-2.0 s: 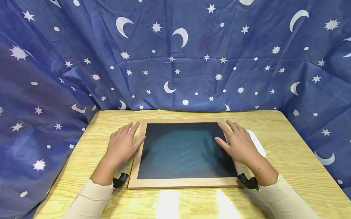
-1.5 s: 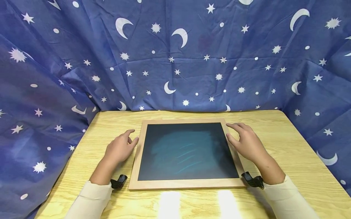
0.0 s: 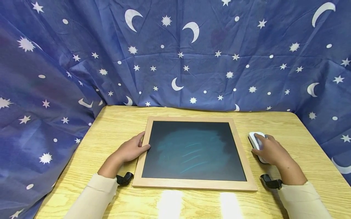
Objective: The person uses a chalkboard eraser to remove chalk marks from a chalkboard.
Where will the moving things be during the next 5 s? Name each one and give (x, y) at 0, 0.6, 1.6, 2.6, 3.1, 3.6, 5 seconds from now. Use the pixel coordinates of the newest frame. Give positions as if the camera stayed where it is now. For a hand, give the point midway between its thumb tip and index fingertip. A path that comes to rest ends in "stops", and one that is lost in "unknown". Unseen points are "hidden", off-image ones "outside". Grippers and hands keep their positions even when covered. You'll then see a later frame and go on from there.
white chalkboard eraser: (259, 146) (257, 146) (247, 138) (229, 142) (213, 140) (199, 141) (194, 146)
right hand: (254, 143) (253, 141) (244, 135) (226, 140) (211, 139) (196, 142) (191, 149)

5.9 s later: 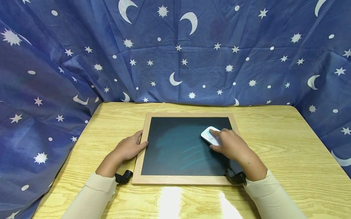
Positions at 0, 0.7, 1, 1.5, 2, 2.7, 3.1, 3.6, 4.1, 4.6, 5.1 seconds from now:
white chalkboard eraser: (214, 137) (209, 139) (201, 141) (196, 142) (208, 138) (213, 137) (207, 139) (192, 145) (193, 145) (205, 141) (214, 139)
right hand: (209, 138) (206, 141) (200, 144) (195, 146) (206, 140) (211, 138) (204, 142) (191, 149) (192, 148) (204, 143) (213, 140)

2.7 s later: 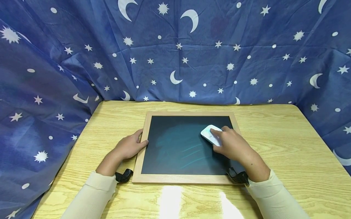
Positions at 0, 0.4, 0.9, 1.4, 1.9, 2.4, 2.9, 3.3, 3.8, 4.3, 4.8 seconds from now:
white chalkboard eraser: (214, 136) (207, 138) (193, 144) (194, 144) (206, 140) (215, 138) (214, 139) (204, 145) (193, 152) (198, 150) (216, 145)
right hand: (212, 138) (205, 141) (192, 148) (193, 147) (204, 142) (213, 139) (211, 141) (202, 148) (192, 155) (197, 152) (214, 147)

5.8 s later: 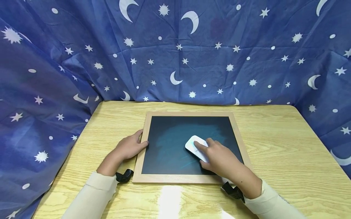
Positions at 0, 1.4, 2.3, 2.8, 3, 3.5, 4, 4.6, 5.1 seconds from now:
white chalkboard eraser: (199, 149) (208, 147) (224, 146) (201, 150) (192, 151) (191, 151) (213, 146) (223, 147) (220, 150)
right hand: (197, 152) (207, 150) (221, 149) (199, 152) (191, 154) (190, 153) (212, 148) (221, 148) (216, 152)

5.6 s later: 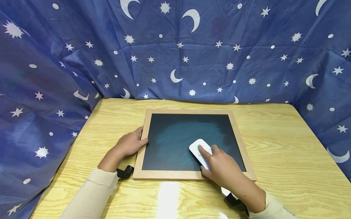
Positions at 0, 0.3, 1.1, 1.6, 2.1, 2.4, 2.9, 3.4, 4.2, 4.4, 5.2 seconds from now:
white chalkboard eraser: (202, 154) (191, 157) (211, 148) (227, 146) (224, 147) (210, 149) (187, 154) (189, 153) (227, 148) (227, 148) (194, 157)
right hand: (200, 156) (188, 160) (209, 149) (225, 147) (220, 149) (207, 151) (185, 157) (188, 155) (225, 149) (224, 149) (192, 160)

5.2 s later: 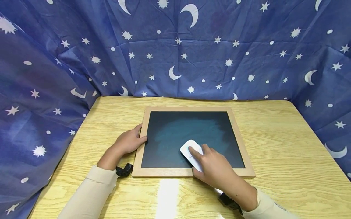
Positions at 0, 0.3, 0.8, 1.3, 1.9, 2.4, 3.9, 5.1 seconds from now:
white chalkboard eraser: (194, 155) (182, 160) (193, 155) (223, 150) (223, 153) (202, 160) (220, 153) (194, 155)
right hand: (191, 158) (180, 163) (191, 156) (220, 151) (219, 154) (199, 162) (218, 156) (192, 158)

